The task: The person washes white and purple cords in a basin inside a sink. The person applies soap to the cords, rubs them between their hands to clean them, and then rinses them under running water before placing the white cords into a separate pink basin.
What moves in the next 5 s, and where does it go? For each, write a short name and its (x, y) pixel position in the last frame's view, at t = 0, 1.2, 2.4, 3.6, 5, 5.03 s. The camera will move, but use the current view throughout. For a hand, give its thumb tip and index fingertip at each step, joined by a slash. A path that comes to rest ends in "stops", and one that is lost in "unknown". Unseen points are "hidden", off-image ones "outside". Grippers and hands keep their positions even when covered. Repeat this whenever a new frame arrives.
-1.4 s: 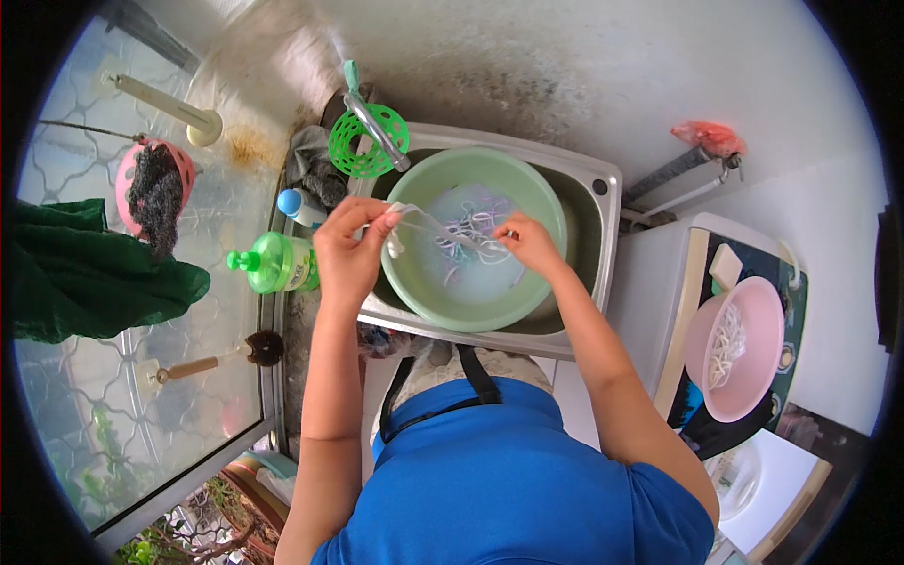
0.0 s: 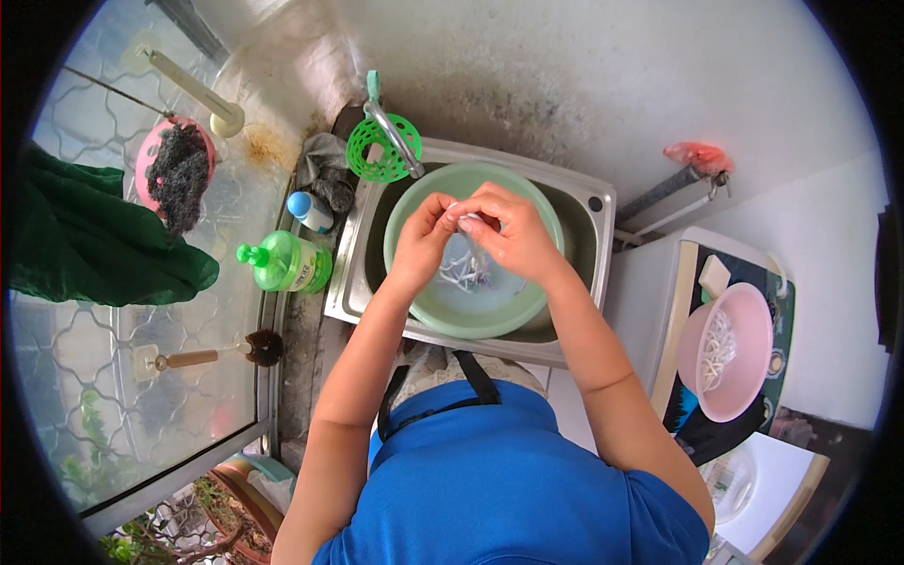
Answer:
bunch of white cords: (460, 233) (437, 240) (414, 218) (503, 58) (453, 233) (450, 237)
left hand: (456, 209)/(462, 215) (414, 192)/(415, 200) (353, 174)/(371, 173) (496, 273)/(482, 250) (433, 246)/(446, 245) (431, 248)/(444, 249)
right hand: (470, 222)/(461, 214) (501, 269)/(500, 244) (445, 279)/(445, 263) (531, 56)/(514, 34) (458, 222)/(467, 209) (459, 224)/(468, 209)

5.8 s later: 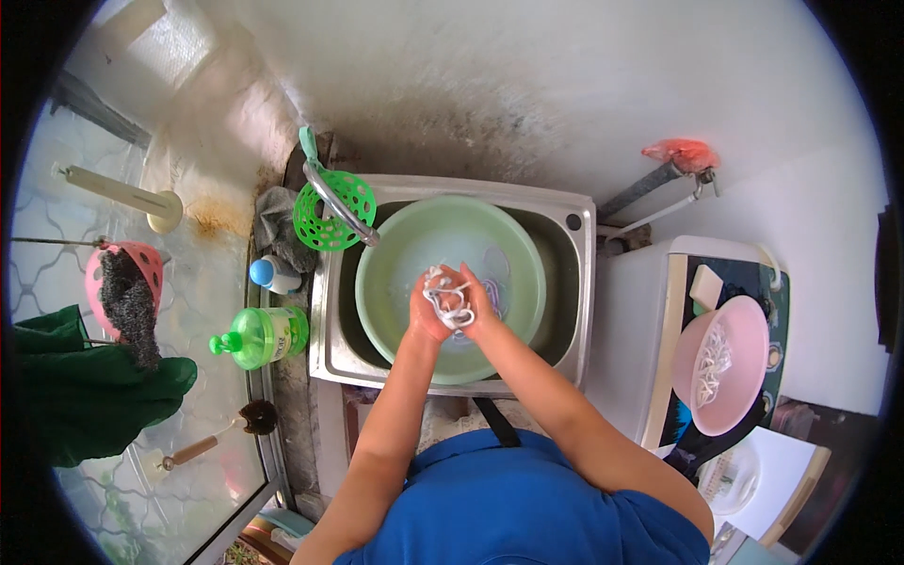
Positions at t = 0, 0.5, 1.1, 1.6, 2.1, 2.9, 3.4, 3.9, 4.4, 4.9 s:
bunch of white cords: (449, 299) (426, 280) (474, 291) (458, 274) (475, 269) (469, 284) (424, 264) (386, 277) (408, 298) (422, 310)
white soap bar: (706, 287) (706, 287) (706, 287) (704, 272) (691, 270) (565, 278) (431, 292) (374, 336) (415, 285) (442, 292)
left hand: (425, 268)/(434, 279) (414, 264)/(443, 258) (468, 255)/(486, 265) (444, 237)/(448, 262) (455, 238)/(480, 249) (442, 245)/(468, 253) (396, 262)/(429, 241) (361, 300)/(395, 259) (393, 277)/(425, 260) (398, 281)/(431, 264)
right hand: (463, 264)/(447, 265) (418, 294)/(421, 267) (514, 278)/(516, 262) (686, 259)/(714, 263) (677, 264)/(701, 264) (596, 242)/(552, 229) (403, 291)/(436, 240) (369, 307)/(395, 244) (387, 292)/(415, 238) (404, 294)/(441, 246)

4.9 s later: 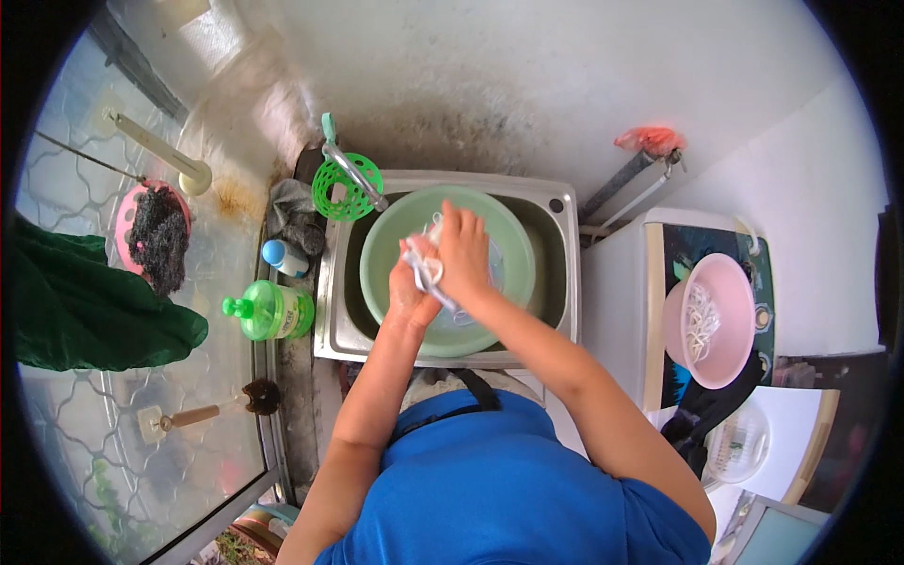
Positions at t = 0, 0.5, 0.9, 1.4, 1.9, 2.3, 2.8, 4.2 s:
bunch of white cords: (427, 266) (439, 258) (437, 243) (415, 257) (411, 271) (429, 256) (473, 293) (633, 380)
white soap bar: (445, 236) (478, 236) (466, 236) (438, 259) (417, 295) (503, 253) (511, 259) (750, 378)
left hand: (404, 240)/(434, 223) (403, 245)/(438, 228) (417, 244)/(445, 231) (414, 253)/(440, 235) (410, 260)/(436, 235) (420, 241)/(436, 221) (467, 266)/(478, 274) (645, 344)/(643, 362)
right hand: (410, 251)/(442, 209) (462, 211)/(470, 201) (428, 241)/(453, 209) (409, 280)/(424, 234) (397, 305)/(406, 251) (532, 231)/(501, 224) (525, 239)/(494, 223) (731, 379)/(741, 379)

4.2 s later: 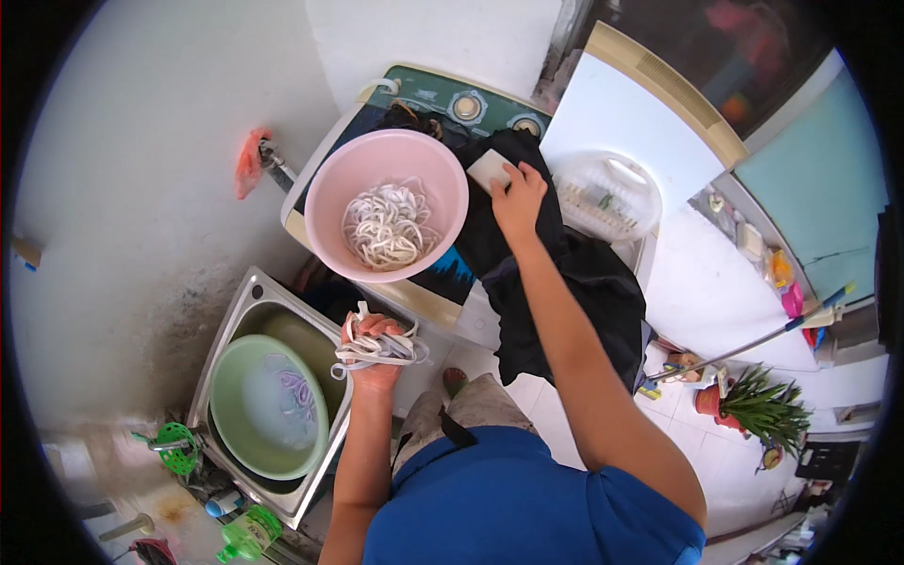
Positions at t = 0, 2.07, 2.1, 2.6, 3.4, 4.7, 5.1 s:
bunch of white cords: (377, 346) (237, 385) (238, 384) (227, 417) (241, 411) (243, 432) (250, 428)
white soap bar: (490, 171) (431, 201) stops
left hand: (349, 315)/(358, 331) (236, 418)/(247, 395) (237, 416)/(248, 393) (219, 420)/(224, 394) (233, 427)/(242, 406) (248, 425)/(245, 407) (242, 428)/(244, 410)
right hand: (500, 185)/(509, 170) (231, 400)/(230, 388) (232, 396)/(232, 384) (231, 430)/(224, 426) (232, 418)/(235, 415) (232, 430)/(239, 424) (243, 410)/(251, 411)

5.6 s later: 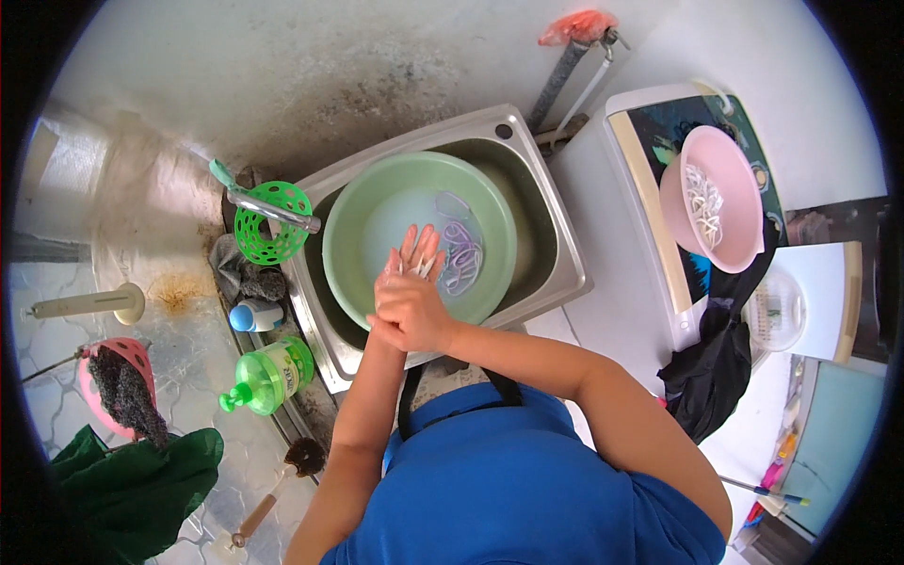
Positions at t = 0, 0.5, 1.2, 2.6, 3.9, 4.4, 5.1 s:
bunch of white cords: (414, 271) (403, 299) (416, 278) (388, 287) (393, 260) (396, 261) (432, 237)
left hand: (396, 254)/(417, 232) (405, 260)/(424, 245) (392, 266)/(419, 244) (374, 268)/(383, 261) (380, 263)/(388, 251) (384, 276)/(396, 271) (441, 232)/(441, 234)
right hand: (402, 253)/(413, 259) (401, 261)/(413, 264) (385, 269)/(396, 261) (387, 278)/(390, 272) (382, 242)/(388, 237) (402, 254)/(393, 245) (431, 213)/(419, 226)

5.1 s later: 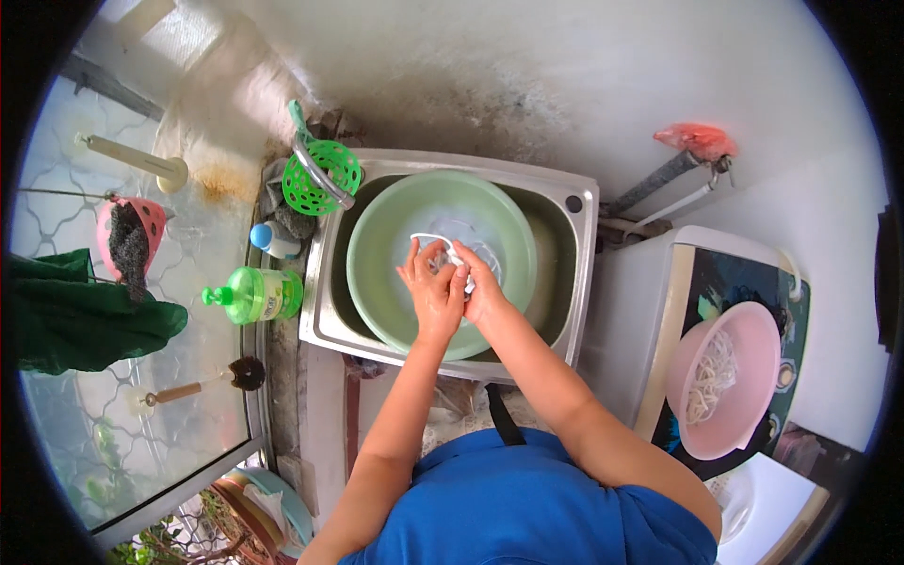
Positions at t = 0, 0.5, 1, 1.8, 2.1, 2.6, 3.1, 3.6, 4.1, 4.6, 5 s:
bunch of white cords: (452, 264) (470, 248) (474, 269) (526, 281) (733, 366) (713, 384) stops
bunch of purple cords: (483, 260) (483, 260) (483, 260) (483, 260) (483, 260) (483, 260) (453, 280) (414, 289) (422, 270) (424, 268) (414, 286)
left hand: (458, 267)/(459, 267) (430, 252)/(463, 248) (439, 237)/(478, 230) (541, 260)/(555, 256) (512, 253)/(514, 242) (471, 304)/(465, 284) (428, 277)/(426, 279) (392, 296)/(390, 286) (389, 290)/(392, 279) (414, 300)/(407, 292) (415, 274)/(431, 268)
right hand: (462, 244)/(446, 249) (497, 211)/(481, 230) (496, 249)/(478, 246) (552, 271)/(527, 267) (748, 352)/(738, 355) (751, 381)/(737, 397) (516, 292)/(519, 289) (465, 253)/(458, 241) (449, 258)/(454, 252) (444, 291)/(447, 270) (397, 314)/(408, 311)

